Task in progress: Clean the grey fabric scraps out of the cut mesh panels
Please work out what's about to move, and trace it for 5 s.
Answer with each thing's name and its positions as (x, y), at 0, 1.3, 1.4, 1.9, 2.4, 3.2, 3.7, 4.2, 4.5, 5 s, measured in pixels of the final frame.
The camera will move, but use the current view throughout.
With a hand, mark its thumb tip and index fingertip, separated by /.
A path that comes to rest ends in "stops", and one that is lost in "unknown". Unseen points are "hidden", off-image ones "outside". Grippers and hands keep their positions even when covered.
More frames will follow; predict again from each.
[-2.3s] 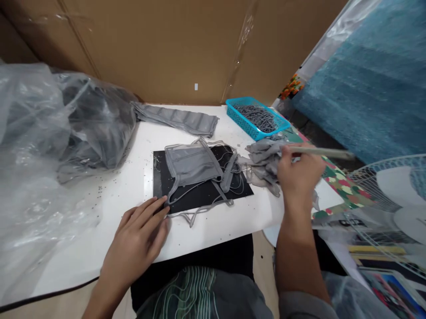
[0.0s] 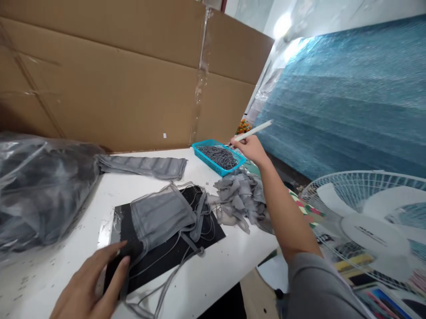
white craft knife: (252, 132) (163, 215) (163, 215) (158, 243) (166, 219) (152, 253) (209, 188) (226, 180) (222, 176) (222, 182)
grey cut mesh panel: (163, 222) (157, 216) (156, 215) (154, 217) (154, 217) (154, 217) (157, 217) (161, 217) (163, 217) (158, 220)
grey fabric scrap: hidden hidden hidden hidden hidden (165, 219) (189, 198) (209, 196) (208, 193) (199, 199)
left hand: (120, 264)/(123, 245) (134, 246)/(136, 210) (135, 245)/(135, 208) (137, 240)/(136, 209) (136, 242)/(135, 209) (136, 241)/(136, 208) (135, 241)/(134, 209) (136, 241)/(135, 211) (135, 242)/(136, 214) (133, 243)/(135, 217)
right hand: (232, 142)/(230, 144) (139, 236)/(140, 240) (139, 237)/(139, 240) (142, 235)/(141, 241) (139, 238)/(143, 240) (146, 233)/(141, 241) (202, 192)/(201, 193) (224, 187)/(223, 183) (224, 185)/(222, 181) (208, 189)/(209, 191)

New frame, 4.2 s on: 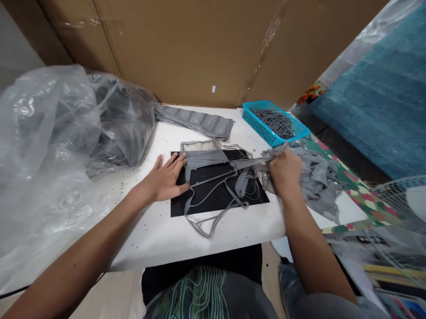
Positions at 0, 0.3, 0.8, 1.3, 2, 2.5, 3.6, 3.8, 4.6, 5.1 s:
white craft knife: (282, 149) (278, 144) (283, 149) (248, 156) (337, 176) (249, 170) (224, 177) (222, 178) (249, 157) (298, 117)
grey fabric scrap: (252, 163) (250, 161) (243, 163) (252, 172) (268, 188) (272, 184) (272, 184) (272, 184) hidden hidden
left hand: (190, 183)/(187, 160) (190, 183)/(187, 162) (189, 183)/(187, 164) (224, 168)/(226, 156) (225, 167)/(226, 155) (193, 187)/(187, 154) stops
right hand: (277, 156)/(276, 152) (277, 155)/(274, 150) (263, 153)/(262, 156) (230, 163)/(233, 166) (289, 179)/(288, 184) (221, 177)/(222, 180) (199, 183)/(201, 186) (197, 185)/(200, 188) (233, 151)/(232, 154) (286, 125)/(286, 124)

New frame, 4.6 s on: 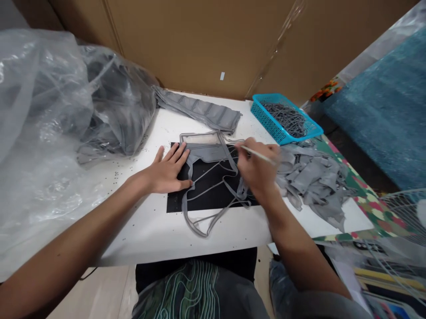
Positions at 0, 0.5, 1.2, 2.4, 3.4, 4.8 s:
white craft knife: (256, 154) (314, 114) (347, 107) (338, 98) (208, 147) (280, 144)
grey fabric scrap: (209, 154) (209, 154) (209, 154) (209, 154) (209, 154) (247, 152)
left hand: (193, 181)/(189, 149) (192, 180)/(189, 150) (189, 179)/(189, 149) (188, 176)/(192, 148) (185, 159)/(187, 144) (184, 159)/(184, 142)
right hand: (239, 146)/(237, 150) (299, 122)/(298, 122) (326, 118)/(325, 117) (315, 103)/(311, 107) (189, 157)/(189, 159) (273, 147)/(272, 148)

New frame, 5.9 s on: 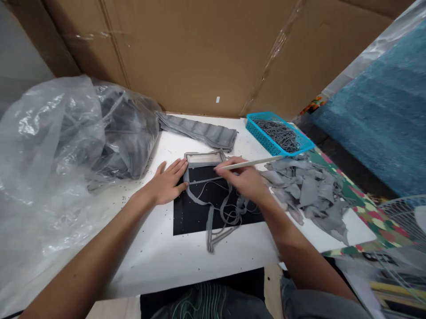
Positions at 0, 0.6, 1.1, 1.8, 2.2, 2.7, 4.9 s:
white craft knife: (248, 164) (215, 172) (213, 183) (305, 164) (316, 165) (352, 187) hidden
grey cut mesh panel: (212, 188) (212, 188) (212, 188) (217, 188) (221, 190) (224, 196) hidden
left hand: (187, 180)/(188, 161) (186, 181)/(187, 162) (187, 181)/(188, 162) (187, 182)/(187, 162) (185, 181)/(186, 162) (186, 179)/(185, 162) outside
right hand: (218, 168)/(219, 171) (192, 179)/(194, 182) (191, 183)/(192, 186) (294, 164)/(293, 164) (308, 167)/(306, 167) (338, 186)/(334, 183) unknown

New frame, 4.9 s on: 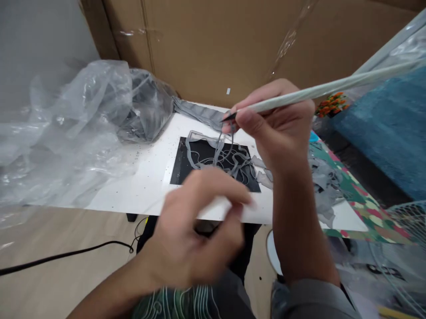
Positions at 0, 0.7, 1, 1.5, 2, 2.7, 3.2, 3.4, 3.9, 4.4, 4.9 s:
white craft knife: (319, 90) (328, 114) (338, 141) (323, 176) (283, 188) (273, 178) (274, 188) (269, 186) (253, 197) (281, 211) (286, 196)
grey cut mesh panel: (214, 158) (221, 163) (226, 163) (223, 165) (230, 164) (233, 165) (232, 165) (232, 166) (232, 171) (231, 169) (238, 169)
grey fabric scrap: hidden (203, 180) (199, 173) (189, 179) (184, 190) (185, 188) (186, 184) (184, 185) (172, 185) (172, 164) (196, 173)
left hand: (214, 187)/(221, 177) (213, 174)/(212, 180) (206, 160)/(203, 165) (204, 160)/(196, 169) (221, 186)/(214, 180) (224, 192)/(209, 183) (226, 191)/(206, 185) (223, 195)/(206, 187) (194, 166)/(167, 163) (179, 146)/(158, 152) (218, 162)/(198, 163)
right hand: (233, 109)/(238, 113) (280, 124)/(274, 128) (306, 146)/(298, 147) (312, 161)/(301, 165) (239, 190)/(241, 194) (230, 199)/(233, 194) (238, 198)/(238, 196) (234, 199)/(237, 194) (219, 226)/(224, 217) (249, 220)/(252, 220) (251, 191)/(249, 196)

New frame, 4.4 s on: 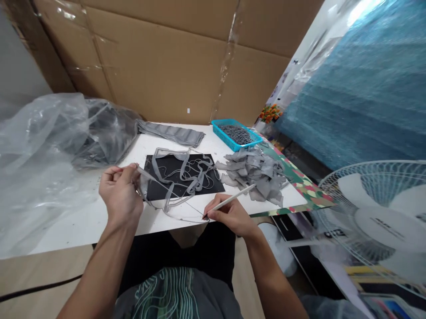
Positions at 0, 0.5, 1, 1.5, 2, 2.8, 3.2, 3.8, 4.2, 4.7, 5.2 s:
white craft knife: (230, 200) (231, 187) (205, 202) (199, 201) (208, 197) (204, 198) (202, 201) (200, 201) (202, 204) (199, 212) (198, 214)
grey fabric scrap: (141, 182) (170, 186) (168, 192) (168, 195) (155, 203) (158, 210) (146, 210) (158, 209) (153, 204) (151, 207) (145, 214)
left hand: (138, 162)/(119, 171) (173, 170)/(156, 174) (177, 173)/(160, 174) (177, 179)/(163, 177) (158, 194)/(152, 194) (170, 213)/(172, 200) (161, 210)/(159, 203) (169, 209)/(170, 204) (168, 207)/(155, 204) (170, 204)/(153, 200) (169, 214)/(150, 205)
right hand: (205, 214)/(212, 214) (204, 189)/(207, 194) (174, 208)/(175, 209) (177, 206)/(177, 207) (195, 217)/(199, 216) (183, 220)/(188, 220) (176, 217)/(182, 220) (172, 215)/(178, 217) (173, 211)/(177, 215) (169, 213)/(172, 217) (174, 216)/(177, 219)

